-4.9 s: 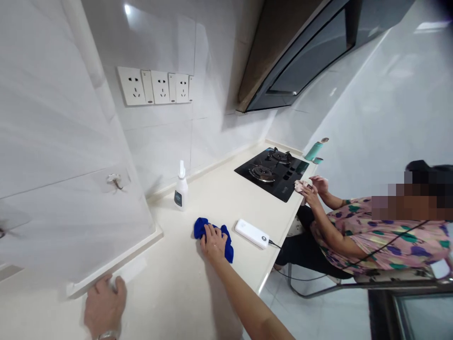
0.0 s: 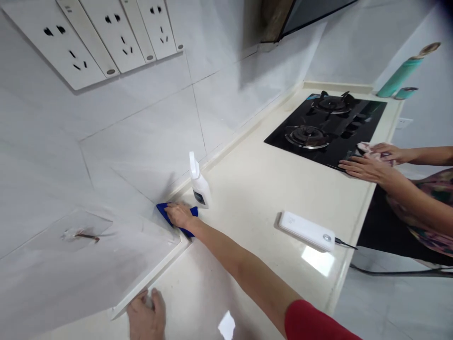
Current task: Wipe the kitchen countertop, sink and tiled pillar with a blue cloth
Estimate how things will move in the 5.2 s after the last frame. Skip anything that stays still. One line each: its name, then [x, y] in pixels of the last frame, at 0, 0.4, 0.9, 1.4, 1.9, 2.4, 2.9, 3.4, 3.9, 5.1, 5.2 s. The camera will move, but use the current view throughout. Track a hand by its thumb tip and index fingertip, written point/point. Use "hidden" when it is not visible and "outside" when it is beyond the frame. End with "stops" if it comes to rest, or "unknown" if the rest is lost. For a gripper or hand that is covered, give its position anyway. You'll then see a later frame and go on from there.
blue cloth: [177, 217] [184, 224] [246, 304] [254, 308] outside outside outside outside outside outside outside
left hand: [154, 289]/[146, 293] [155, 289]/[145, 293] [157, 312]/[154, 300] outside outside outside outside outside outside outside outside
right hand: [168, 213]/[164, 214] [175, 222]/[168, 218] [237, 304]/[225, 293] [242, 295]/[234, 274] [214, 328]/[211, 297] outside [242, 333]/[222, 298] [223, 283]/[211, 263] outside/[228, 331] outside/[265, 334] outside/[256, 327]

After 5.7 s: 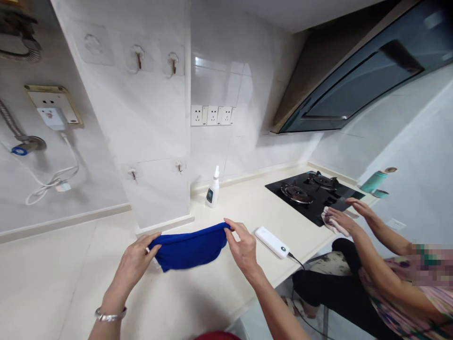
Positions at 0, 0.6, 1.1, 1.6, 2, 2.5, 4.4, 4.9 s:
blue cloth: [190, 247] [194, 228] [189, 278] [188, 260] [179, 261] [127, 267] [127, 230] [124, 242]
left hand: [160, 244]/[162, 234] [161, 237]/[163, 232] [161, 310]/[162, 312] [175, 258]/[172, 249] [184, 270]/[185, 254] [126, 269]/[124, 257] [134, 221]/[136, 213] [130, 235]/[131, 226]
right hand: [228, 229]/[224, 220] [231, 225]/[224, 218] [229, 290]/[221, 291] [228, 260]/[224, 250] [235, 277]/[230, 263] [233, 279]/[229, 265] unknown

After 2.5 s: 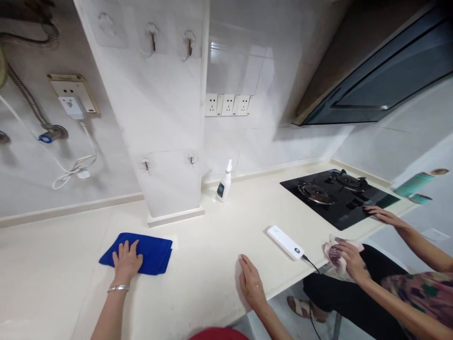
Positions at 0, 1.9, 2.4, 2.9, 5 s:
blue cloth: [138, 253] [139, 218] [136, 229] [144, 269] [129, 248]
left hand: [138, 255]/[136, 243] [145, 211]/[147, 203] [141, 223]/[142, 215] [151, 259]/[149, 245] [135, 238]/[133, 228]

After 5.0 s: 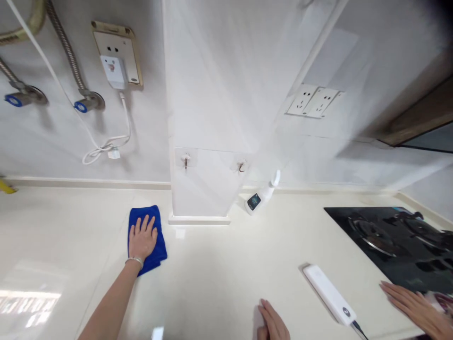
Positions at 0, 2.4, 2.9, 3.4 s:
blue cloth: [147, 238] [72, 224] [141, 224] [166, 288]
left hand: [154, 229]/[153, 217] [83, 211]/[67, 213] [149, 218]/[146, 207] [178, 279]/[181, 257]

